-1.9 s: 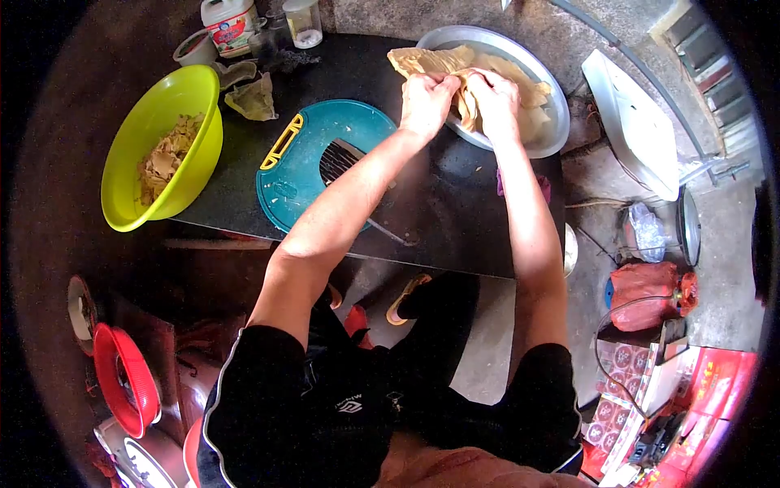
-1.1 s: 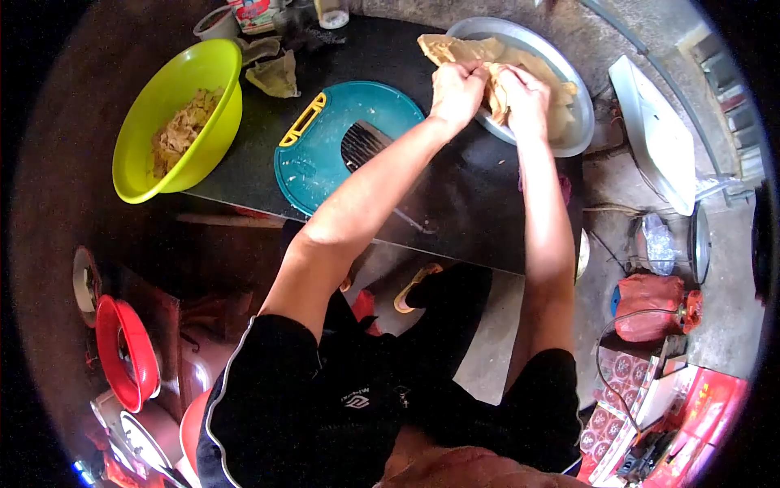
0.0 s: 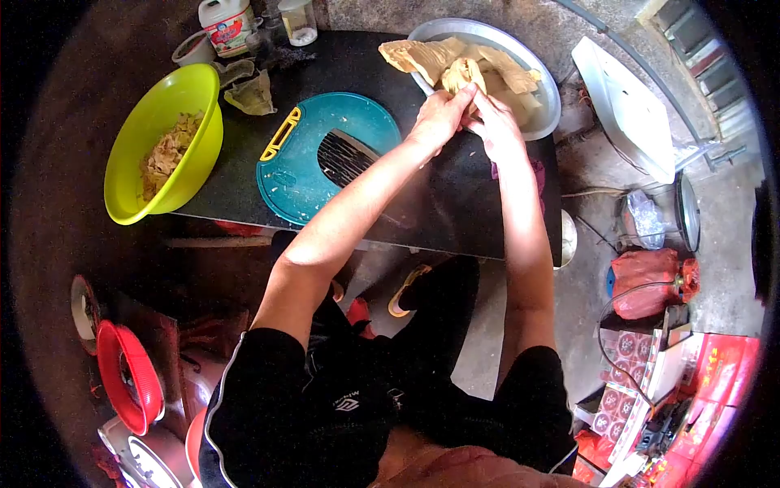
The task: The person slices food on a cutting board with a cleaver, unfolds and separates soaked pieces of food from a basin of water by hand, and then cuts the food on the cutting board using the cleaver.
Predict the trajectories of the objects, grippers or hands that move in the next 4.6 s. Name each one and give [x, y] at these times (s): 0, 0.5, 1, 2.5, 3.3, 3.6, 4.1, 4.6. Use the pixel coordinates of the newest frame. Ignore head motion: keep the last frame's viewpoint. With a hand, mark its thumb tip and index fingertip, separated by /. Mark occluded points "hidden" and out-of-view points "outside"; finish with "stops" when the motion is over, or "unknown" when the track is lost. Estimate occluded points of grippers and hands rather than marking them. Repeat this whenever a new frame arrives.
tan soaked bamboo shoot piece: [463, 78] [455, 84] [453, 92] [459, 90] [467, 81] [466, 98] [454, 94] [471, 57]
left hand: [472, 86]/[463, 113] [455, 97]/[452, 115] [463, 108]/[463, 120] [474, 122]/[474, 122] [459, 100]/[455, 112] [226, 38]/[232, 48] [453, 76]/[424, 88] [465, 43]/[450, 49]
right hand: [479, 88]/[463, 88] [471, 95]/[462, 96] [465, 119]/[471, 120] [472, 111]/[470, 110] [489, 101]/[485, 99] [486, 103]/[478, 98] [456, 85]/[461, 65] [493, 56]/[485, 56]

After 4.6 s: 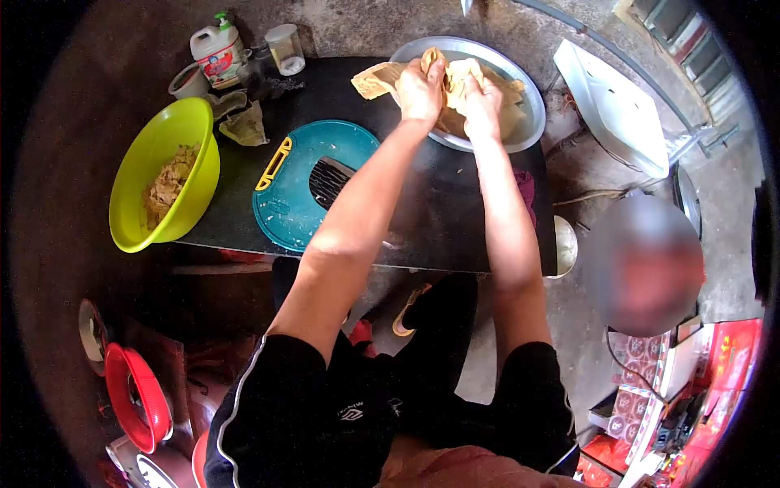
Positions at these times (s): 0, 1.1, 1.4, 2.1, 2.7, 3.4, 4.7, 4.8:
tan soaked bamboo shoot piece: [446, 76] [406, 57] [406, 45] [413, 55] stops
tan soaked bamboo shoot piece: hidden hidden hidden [490, 77] [456, 104] [453, 107] [445, 106] [447, 107]
left hand: [439, 63]/[427, 69] [385, 10]/[373, 19] [395, 32]/[395, 36] [467, 104]/[462, 91] [458, 96]/[461, 89] [447, 97]/[448, 92] [440, 91]/[436, 84] [440, 92]/[437, 83]
right hand: [469, 72]/[462, 72] [546, 62]/[544, 65] [431, 36]/[432, 32] [505, 77]/[508, 82] [457, 97]/[451, 96] [452, 109]/[449, 99] [446, 95]/[448, 81] [446, 91]/[447, 81]

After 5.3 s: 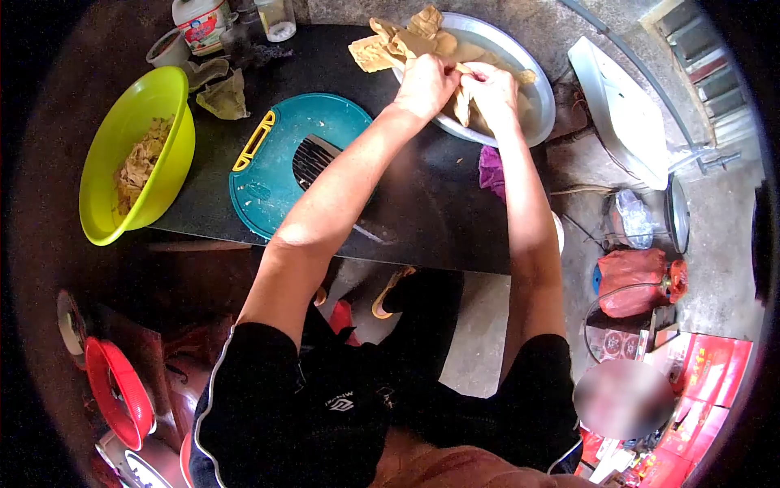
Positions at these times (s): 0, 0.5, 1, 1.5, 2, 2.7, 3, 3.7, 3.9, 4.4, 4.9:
tan soaked bamboo shoot piece: [463, 96] [466, 98] [468, 102] [462, 91] [452, 84] [451, 83] [462, 86] [449, 104] [447, 109] [453, 103] [466, 98]
left hand: [461, 76]/[454, 67] [460, 70]/[456, 72] [462, 77]/[457, 78] [441, 73]/[443, 71] [428, 71]/[432, 73] [451, 90]/[455, 98] [446, 89]/[451, 90] [456, 115]/[463, 121] [459, 119]/[462, 119] [469, 122]/[467, 119] [470, 127]/[474, 118]
right hand: [463, 76]/[460, 67] [476, 76]/[469, 69] [467, 82]/[465, 72] [482, 72]/[474, 68] [461, 87]/[455, 101] [456, 97]/[452, 101] [480, 84]/[472, 88] [464, 104]/[467, 109] [460, 133]/[472, 125] [475, 130]/[477, 124] [493, 124]/[489, 117]

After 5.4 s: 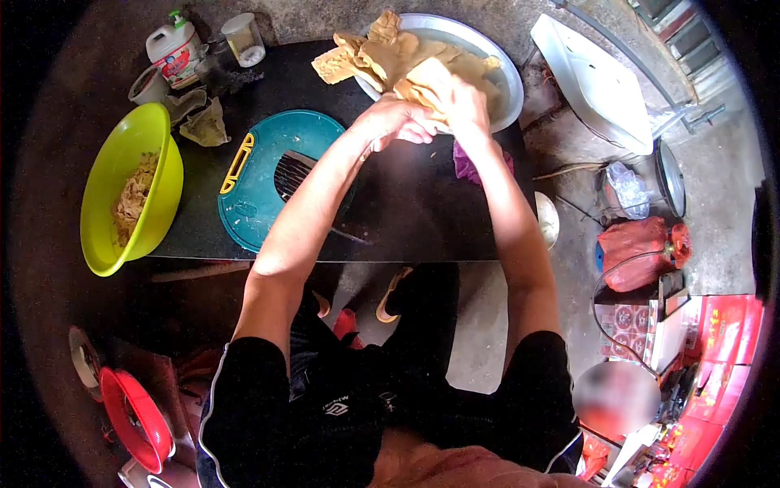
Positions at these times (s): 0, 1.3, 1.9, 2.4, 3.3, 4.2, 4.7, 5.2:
tan soaked bamboo shoot piece: [425, 88] [373, 67] [366, 56] stops
tan soaked bamboo shoot piece: hidden hidden [483, 86] [463, 83] [442, 95] [462, 103] [457, 104] [471, 100]
left hand: [430, 113]/[432, 117] [383, 36]/[389, 43] [463, 97]/[451, 73] [461, 88]/[459, 84] [436, 88]/[434, 84] [459, 88]/[457, 81] [459, 85]/[457, 79] [471, 90]/[468, 82]
right hand: [430, 86]/[442, 85] [442, 103]/[435, 84] [484, 88]/[486, 74] [464, 87]/[474, 65] [444, 94]/[443, 87] [467, 90]/[466, 86] [463, 85]/[466, 80] [473, 86]/[472, 85]

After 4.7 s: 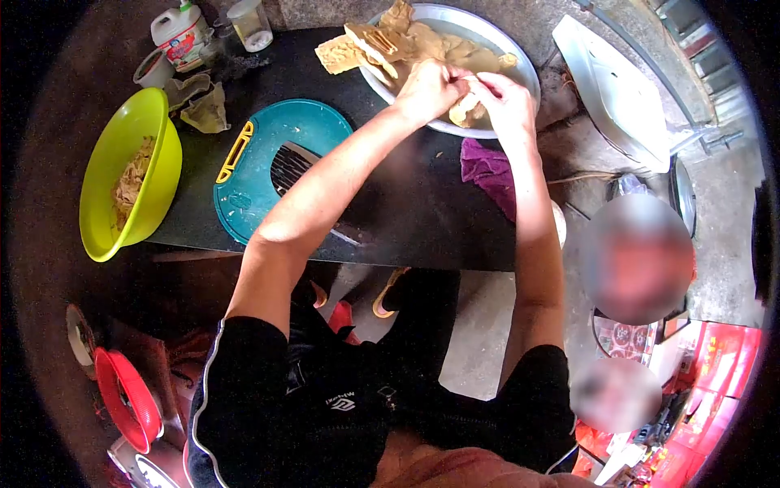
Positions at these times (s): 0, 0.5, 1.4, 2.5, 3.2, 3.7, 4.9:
tan soaked bamboo shoot piece: [467, 104] [483, 101] [463, 100] [451, 85] [450, 82] [441, 87] [434, 95]
left hand: [471, 83]/[469, 76] [483, 90]/[480, 81] [456, 97]/[451, 96] [449, 96]/[447, 96] [453, 100]/[451, 119] [441, 109]/[430, 122] [421, 89]/[424, 84]
right hand: [474, 84]/[479, 78] [486, 85]/[485, 84] [454, 110]/[468, 105] [461, 88]/[461, 91] [458, 92]/[456, 91] [441, 115]/[441, 103] [430, 94]/[440, 90]

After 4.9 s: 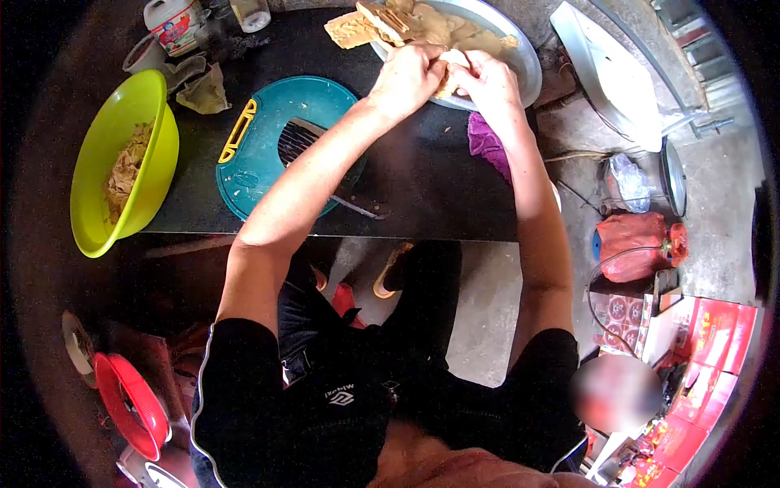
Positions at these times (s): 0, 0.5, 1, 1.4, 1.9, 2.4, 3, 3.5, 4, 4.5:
dark ribbed cleaver: [305, 146] [305, 146] [305, 146] [305, 146] [305, 146] [305, 146] [305, 146] [370, 214] [461, 89] [446, 83]
tan soaked bamboo shoot piece: [452, 70] [451, 72] [450, 74] [454, 68] [457, 71] [450, 79] [433, 50] [420, 52] [446, 75] [439, 82]
left hand: [442, 63]/[442, 59] [442, 65]/[442, 56] [446, 59]/[444, 49] [443, 48]/[448, 46] [446, 58]/[443, 56] [443, 67]/[432, 69] [424, 41]/[425, 48] [410, 47]/[413, 50] [440, 74]/[430, 75] [436, 71]/[433, 74]
right hand: [449, 69]/[456, 65] [457, 56]/[456, 61] [452, 54]/[457, 62] [464, 46]/[463, 52] [457, 61]/[461, 53] [458, 59]/[455, 51] [398, 131]/[410, 105] [407, 254]/[413, 219] [497, 163]/[506, 139] [478, 147]/[489, 125]

